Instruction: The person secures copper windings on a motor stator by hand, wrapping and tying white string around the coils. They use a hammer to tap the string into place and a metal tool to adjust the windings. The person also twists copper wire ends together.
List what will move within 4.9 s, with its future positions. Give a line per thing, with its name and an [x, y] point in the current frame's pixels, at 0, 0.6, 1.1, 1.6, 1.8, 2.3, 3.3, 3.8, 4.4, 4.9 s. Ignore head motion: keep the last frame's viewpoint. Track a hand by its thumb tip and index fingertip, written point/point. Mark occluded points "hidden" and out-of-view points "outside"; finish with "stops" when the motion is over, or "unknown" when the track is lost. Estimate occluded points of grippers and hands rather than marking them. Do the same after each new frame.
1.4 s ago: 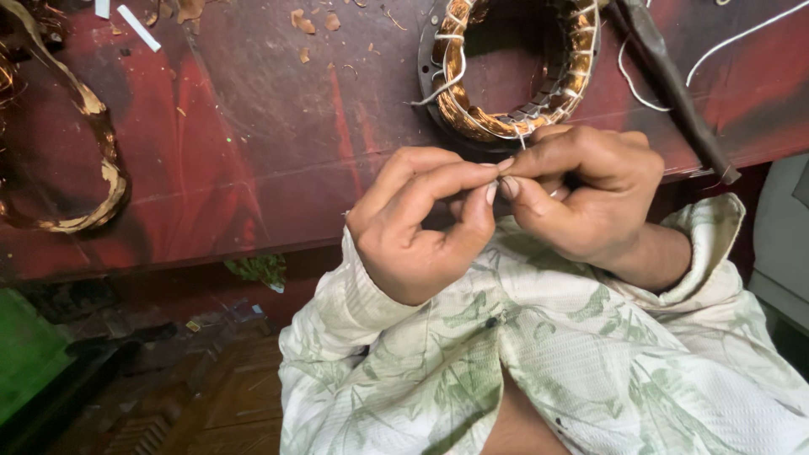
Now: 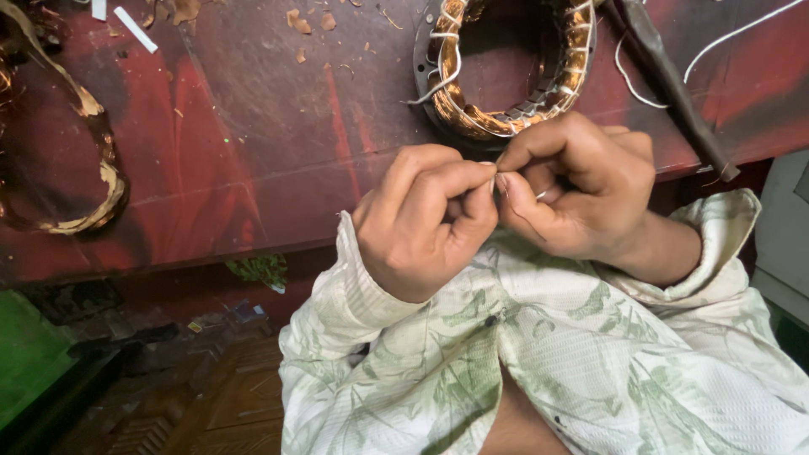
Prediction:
white binding string: [540, 195] [544, 198] [548, 201] [561, 220] [565, 228] [578, 247] [647, 89] [784, 134] [767, 202] [675, 163]
thin copper wire piece: [496, 174] [500, 187] [504, 184] hidden hidden hidden [561, 150] hidden hidden [554, 177]
left hand: [482, 170]/[478, 164] [495, 172]/[484, 162] [498, 179]/[488, 168] [491, 216]/[496, 206] [488, 242]/[494, 234] [506, 207]/[515, 200] [597, 189]/[616, 158] [643, 222]/[659, 194] [631, 279]/[670, 272] [584, 185]/[610, 169]
right hand: [501, 167]/[518, 156] [517, 164]/[532, 164] [513, 173]/[526, 165] [533, 205]/[530, 176] [538, 255]/[523, 229] [651, 298]/[646, 282] [624, 220]/[604, 164] outside outside [726, 152]/[714, 124]

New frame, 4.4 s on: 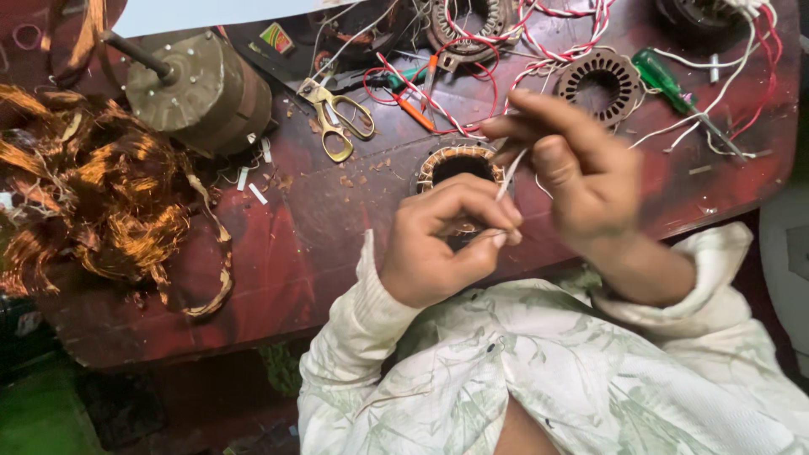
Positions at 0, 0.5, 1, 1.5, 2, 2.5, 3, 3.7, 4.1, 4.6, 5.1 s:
white binding string: [508, 177] [497, 181] [475, 177] [485, 191] [490, 195] [488, 193] [478, 196] [485, 219] [498, 219] [521, 220] [513, 229]
thin copper wire piece: hidden [443, 189] [478, 192] [473, 203] [492, 207] [487, 207] [486, 200] [495, 204] [505, 207] [503, 213] hidden
left hand: [494, 233]/[502, 221] [457, 192]/[462, 182] [466, 197]/[463, 183] [477, 204]/[472, 193] [478, 206]/[448, 179] [476, 211]/[474, 190] [476, 206]/[472, 194] [467, 228]/[458, 216] [482, 231]/[474, 213] [489, 227]/[486, 205] [486, 222]/[482, 204]
right hand: [529, 160]/[512, 121] [524, 177]/[516, 168] [490, 190]/[489, 179] [502, 200]/[509, 196] [507, 204]/[510, 199] [502, 200]/[498, 192] [490, 209]/[494, 194] [541, 174]/[522, 174] [534, 181]/[531, 171] [525, 156]/[513, 172] [500, 198]/[495, 181]

